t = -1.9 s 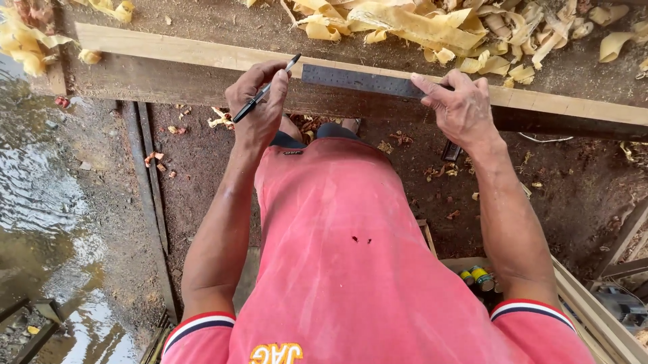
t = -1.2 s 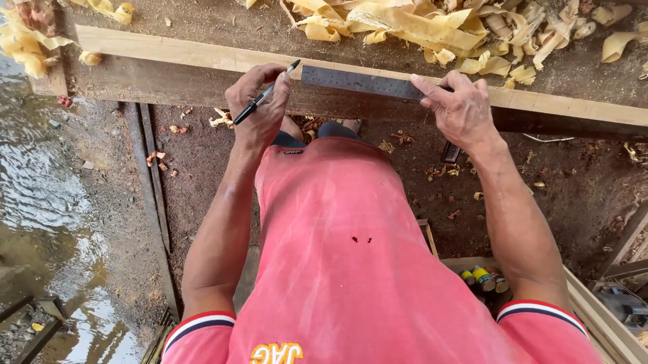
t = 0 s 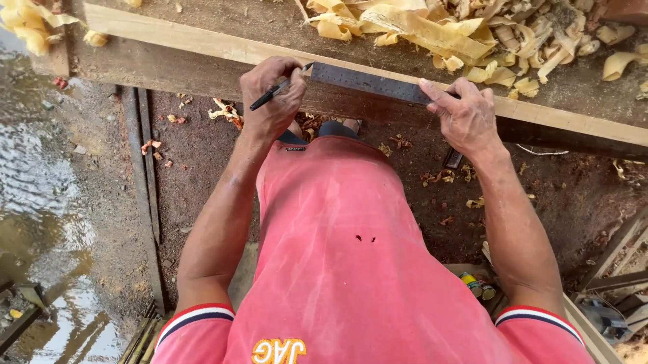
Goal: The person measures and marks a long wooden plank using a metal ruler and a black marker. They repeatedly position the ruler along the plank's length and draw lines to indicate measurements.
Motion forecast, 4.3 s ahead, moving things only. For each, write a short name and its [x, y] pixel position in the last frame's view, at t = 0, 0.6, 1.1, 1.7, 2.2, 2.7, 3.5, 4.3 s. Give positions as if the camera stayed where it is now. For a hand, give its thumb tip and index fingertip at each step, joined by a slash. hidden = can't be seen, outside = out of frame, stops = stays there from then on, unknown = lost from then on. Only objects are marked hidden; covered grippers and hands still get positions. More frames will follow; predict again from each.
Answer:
black marker pen: [278, 88] [245, 81] [227, 75] [223, 72] [222, 71] [224, 76] stops
metal try square ruler with black handle: [388, 87] [372, 87] [352, 81] stops
left hand: [296, 68]/[302, 72] [263, 62]/[273, 61] [246, 54]/[254, 54] [242, 52]/[250, 53] [241, 51]/[250, 51] [240, 56]/[248, 56] stops
right hand: [437, 99]/[421, 79] [420, 101]/[405, 80] [402, 97]/[384, 74] [397, 93]/[377, 73] stops

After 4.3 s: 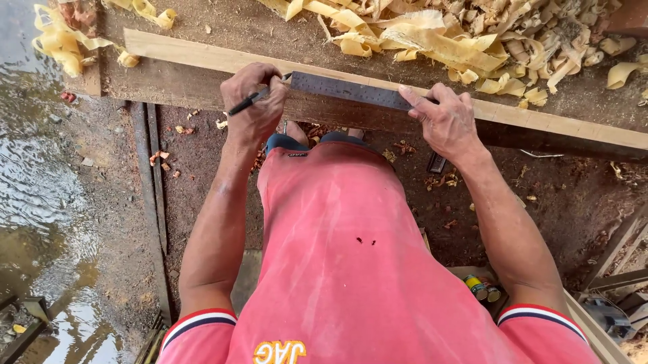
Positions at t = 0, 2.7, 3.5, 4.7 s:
black marker pen: [259, 94] [169, 162] [287, 177] [295, 129]
metal try square ruler with black handle: [369, 94] [116, 78] [285, 88] [332, 107]
left hand: [272, 74]/[279, 78] [175, 139]/[162, 155] [302, 148]/[288, 153] [304, 112]/[299, 103]
right hand: [417, 104]/[400, 87] [376, 49]/[374, 48] [377, 67]/[377, 40] [383, 65]/[369, 51]

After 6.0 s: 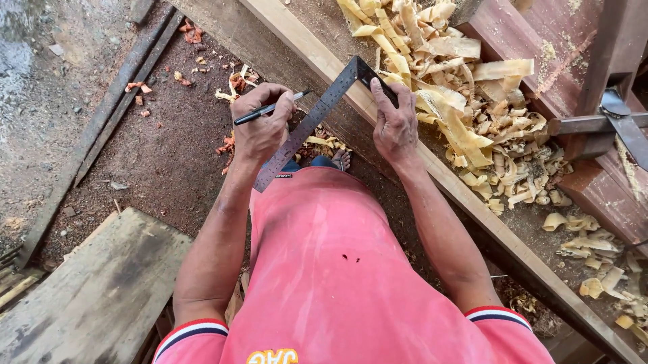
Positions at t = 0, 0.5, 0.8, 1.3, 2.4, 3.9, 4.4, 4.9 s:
black marker pen: [270, 107] [302, 76] [316, 74] [293, 140] [302, 176] [137, 125] [103, 108] [251, 131]
metal try square ruler with black handle: [321, 109] [324, 107] [324, 109] [337, 100] [316, 133] [143, 68] [117, 55] [275, 117]
left hand: [289, 93]/[294, 96] [321, 64]/[323, 66] [335, 63]/[335, 65] [313, 126]/[309, 120] [323, 158]/[311, 168] [166, 105]/[146, 129] [135, 91]/[112, 113] [269, 131]/[259, 119]
right hand: [382, 99]/[373, 78] [382, 102]/[376, 79] [381, 102]/[377, 79] [384, 110]/[384, 88] [462, 239]/[506, 240] [366, 164]/[406, 145] [322, 131]/[359, 102] [312, 132]/[329, 107]

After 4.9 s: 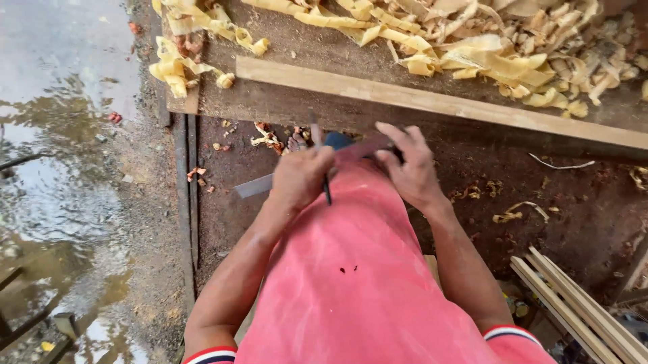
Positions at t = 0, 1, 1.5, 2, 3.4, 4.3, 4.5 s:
black marker pen: [325, 177] [206, 74] [291, 90] [303, 83] [322, 86] [328, 84] [328, 84]
metal try square ruler with black handle: [339, 157] [405, 107] [403, 98] [415, 96] [428, 98] stops
left hand: [338, 169]/[326, 164] [236, 68]/[224, 51] [323, 92]/[313, 77] [332, 85]/[325, 80] [348, 88]/[342, 89] [353, 86]/[348, 87] [353, 85]/[347, 86]
right hand: [378, 153]/[379, 125] [451, 95]/[453, 81] [449, 102]/[460, 90] [450, 112]/[472, 99] [463, 110]/[481, 105] [467, 110]/[489, 104] [466, 111]/[489, 105]

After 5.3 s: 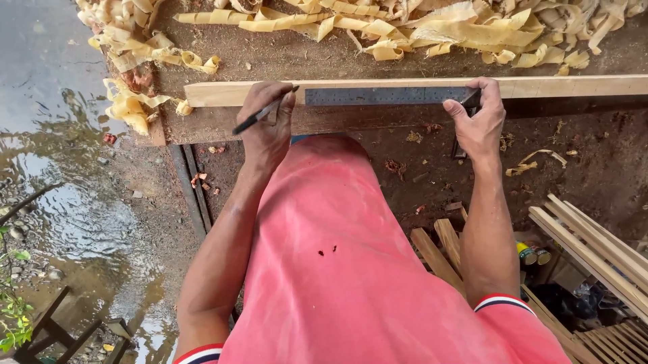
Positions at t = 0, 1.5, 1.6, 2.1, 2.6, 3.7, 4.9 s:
black marker pen: [265, 110] [275, 107] [276, 107] [239, 116] [223, 117] [213, 116] [178, 124]
metal try square ruler with black handle: [403, 96] [400, 94] [401, 96] [390, 101] [366, 102] [359, 100] [339, 104]
left hand: [291, 92]/[292, 85] [296, 91]/[298, 93] [296, 93]/[298, 95] [266, 100]/[269, 99] [248, 100]/[252, 97] [238, 99]/[239, 98] [205, 106]/[206, 105]
right hand: [444, 99]/[471, 85] [443, 102]/[471, 87] [444, 101]/[471, 87] [435, 104]/[458, 88] [408, 108]/[434, 91] [400, 105]/[427, 90] [379, 109]/[407, 92]

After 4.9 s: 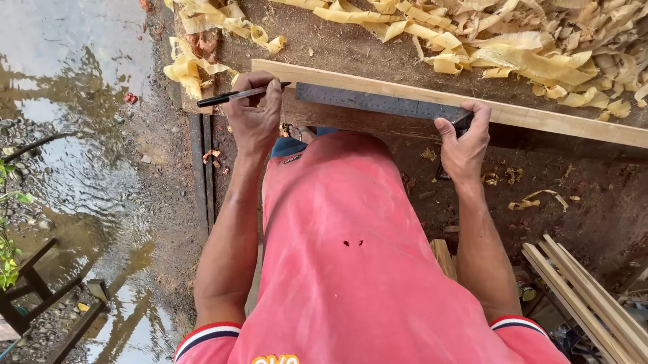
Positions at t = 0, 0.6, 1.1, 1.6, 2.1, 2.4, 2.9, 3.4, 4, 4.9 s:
black marker pen: [244, 94] [248, 92] [247, 92] [254, 91] [246, 90] [321, 146] [341, 174] [282, 161] [333, 104] [300, 147]
metal try square ruler with black handle: [395, 105] [385, 104] [383, 103] [383, 103] [384, 104] [375, 123] [365, 118] [361, 129] [362, 128] [359, 134]
left hand: [274, 81]/[274, 81] [278, 79]/[278, 79] [276, 81]/[275, 79] [275, 78]/[276, 81] [271, 86]/[277, 86] [309, 154]/[319, 151] [348, 171]/[353, 163] [301, 152]/[311, 147] [349, 97]/[349, 83] [315, 134]/[321, 132]
right hand: [436, 117]/[464, 106] [428, 117]/[454, 108] [426, 116]/[452, 106] [426, 117]/[452, 107] [428, 115]/[455, 104] [394, 120]/[419, 89] [403, 90]/[401, 65] [408, 87]/[392, 78] [409, 87]/[395, 75] [402, 90]/[391, 79]

